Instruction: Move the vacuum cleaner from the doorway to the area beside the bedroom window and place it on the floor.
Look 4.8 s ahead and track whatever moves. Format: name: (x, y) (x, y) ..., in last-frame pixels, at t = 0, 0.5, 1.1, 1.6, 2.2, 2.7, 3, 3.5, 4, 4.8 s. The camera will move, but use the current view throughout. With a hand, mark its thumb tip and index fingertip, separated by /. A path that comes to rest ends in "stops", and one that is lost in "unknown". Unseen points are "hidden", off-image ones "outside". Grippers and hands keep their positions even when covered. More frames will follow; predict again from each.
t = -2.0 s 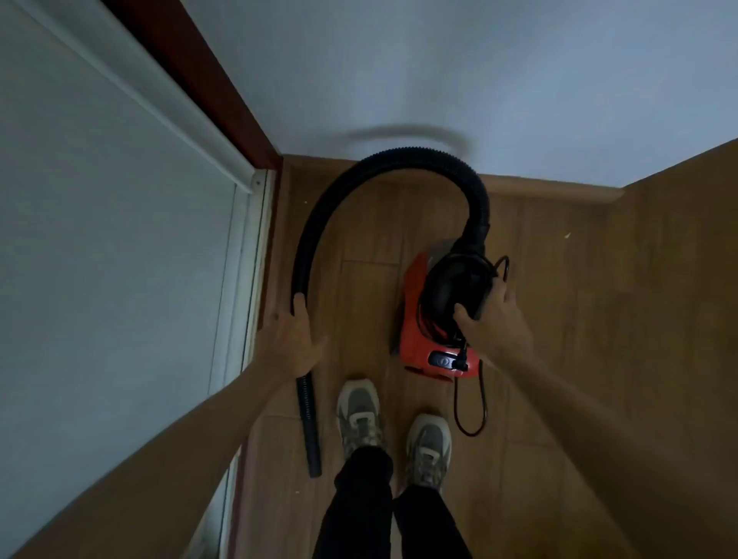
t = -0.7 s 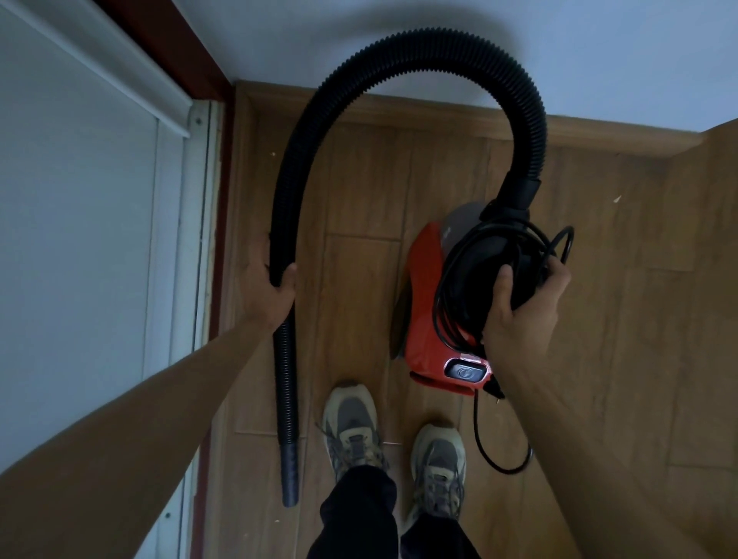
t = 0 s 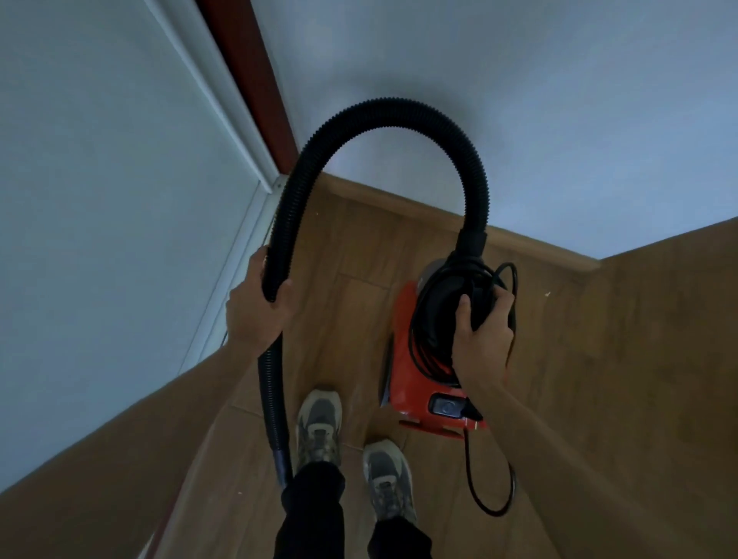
red canister vacuum cleaner with black hose: (441, 349) (545, 376) hidden hidden hidden hidden hidden hidden hidden hidden
black power plug with cord: (473, 410) (639, 466) hidden hidden hidden hidden hidden hidden hidden hidden
left hand: (288, 280)/(268, 246) (240, 239)/(191, 184) unknown
right hand: (469, 296)/(485, 285) (571, 239)/(595, 206) unknown

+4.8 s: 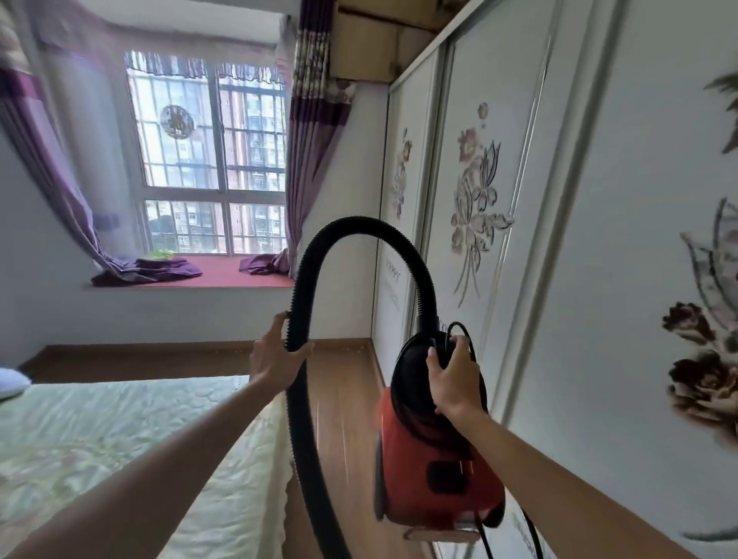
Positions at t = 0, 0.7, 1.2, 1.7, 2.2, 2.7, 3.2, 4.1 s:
red canister vacuum cleaner with black hose: (436, 443) (396, 340) (381, 297) (359, 278) (348, 261) (343, 251) (329, 243) (260, 239)
black power plug with cord: (465, 454) (415, 342) (394, 300) (371, 280) (356, 262) (351, 251) (337, 244) (267, 239)
left hand: (311, 343)/(292, 314) (306, 294)/(291, 276) (304, 264)/(292, 251) (299, 252)/(289, 241) (295, 238)/(287, 230) (292, 235)/(284, 228) (280, 230)/(270, 224) (212, 239)/(199, 234)
right hand: (430, 346)/(446, 341) (390, 282)/(400, 281) (372, 257)/(381, 254) (354, 245)/(361, 244) (343, 234)/(348, 233) (335, 229)/(339, 227) (320, 224)/(322, 223) (246, 222)/(247, 221)

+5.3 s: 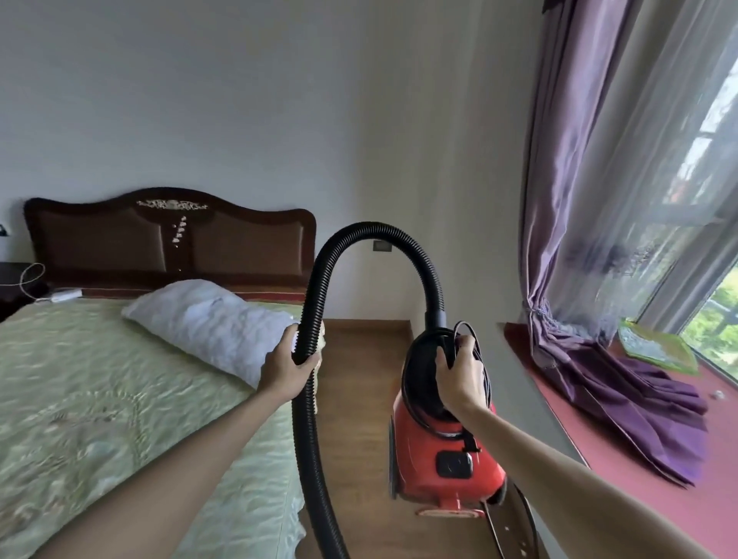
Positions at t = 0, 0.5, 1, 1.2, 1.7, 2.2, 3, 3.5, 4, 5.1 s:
red canister vacuum cleaner with black hose: (444, 426) (435, 357) (478, 319) (498, 313) (531, 332) (499, 379) (451, 499) (442, 541) outside outside
black power plug with cord: (469, 444) (460, 392) (495, 364) (516, 366) (543, 404) (487, 439) hidden hidden hidden hidden
left hand: (319, 354)/(308, 330) (356, 301)/(348, 278) (421, 282)/(417, 265) (448, 280)/(444, 263) (516, 305)/(519, 289) (513, 356)/(527, 343) (468, 448)/(480, 437) (465, 494)/(477, 483) (459, 515)/(472, 504) (439, 506)/(453, 490)
right hand: (443, 349)/(454, 349) (454, 316)/(466, 319) (503, 303)/(515, 307) (528, 307)/(539, 313) (584, 354)/(600, 364) (552, 416)/(558, 429) (475, 520)/(478, 531) outside outside outside

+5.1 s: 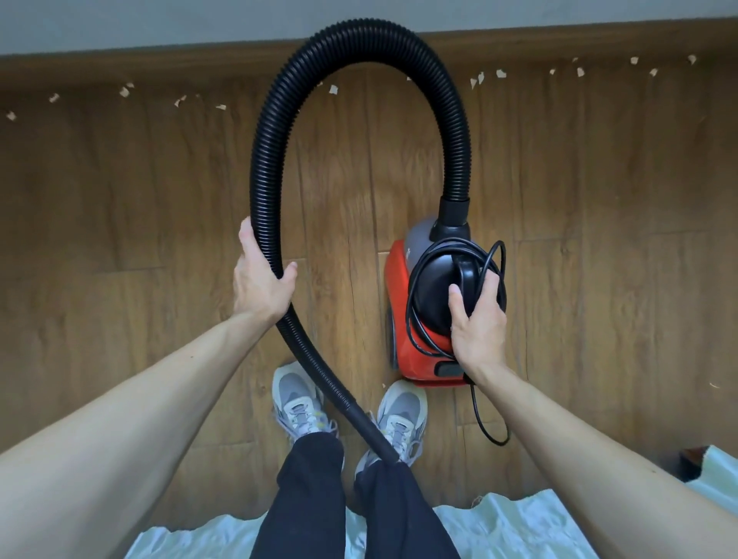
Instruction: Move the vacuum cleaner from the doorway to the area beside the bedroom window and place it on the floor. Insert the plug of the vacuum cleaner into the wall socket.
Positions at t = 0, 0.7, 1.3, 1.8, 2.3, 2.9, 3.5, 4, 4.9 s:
red canister vacuum cleaner with black hose: (438, 305) (453, 320) stops
left hand: (288, 261)/(247, 217) outside unknown
right hand: (456, 285)/(473, 273) outside unknown

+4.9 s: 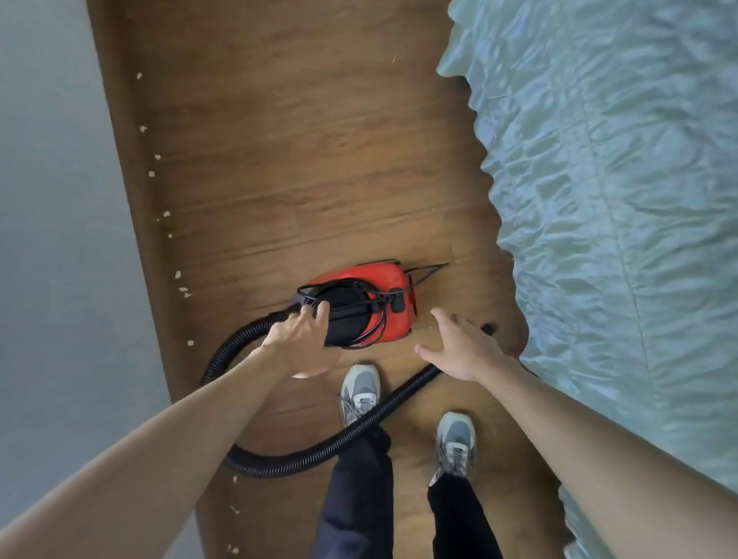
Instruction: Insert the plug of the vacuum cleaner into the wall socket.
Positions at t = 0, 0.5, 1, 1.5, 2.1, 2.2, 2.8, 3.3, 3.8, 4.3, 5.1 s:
black power plug with cord: hidden (383, 299) (390, 304) (395, 305) (485, 289) (511, 280) outside hidden hidden hidden hidden
left hand: (339, 346)/(324, 303) (343, 322)/(336, 292) (321, 318)/(331, 305) (326, 344)/(346, 328) (408, 342)/(417, 331) (426, 340)/(437, 327) (620, 332)/(635, 318) unknown
right hand: (414, 343)/(435, 309) (383, 338)/(402, 316) (379, 294)/(380, 310) (380, 305)/(382, 309) (476, 298)/(475, 306) (511, 287)/(504, 294) outside unknown

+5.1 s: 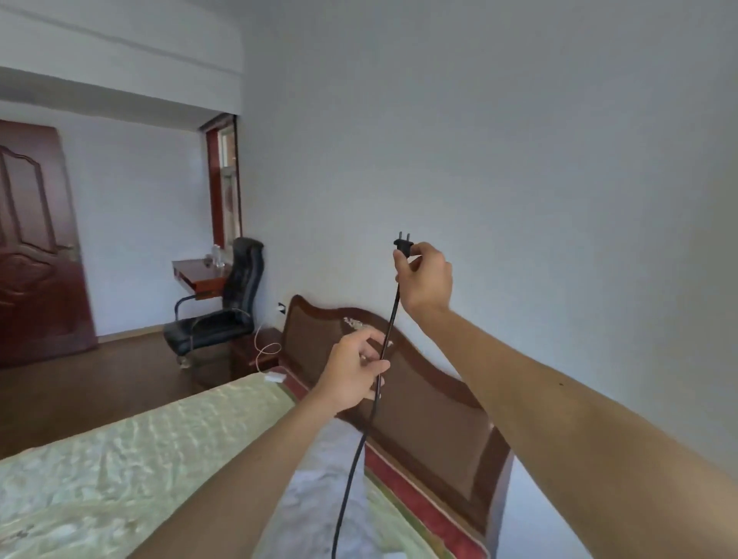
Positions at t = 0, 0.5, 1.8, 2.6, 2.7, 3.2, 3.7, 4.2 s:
black power plug with cord: (404, 246) (655, 273) (724, 453) (693, 557) outside stops
left hand: (383, 363)/(387, 350) (617, 389)/(623, 378) (670, 506)/(676, 500) outside outside outside outside outside
right hand: (399, 248)/(404, 254) (650, 277)/(649, 283) (718, 453)/(718, 462) (688, 556)/outside outside stops

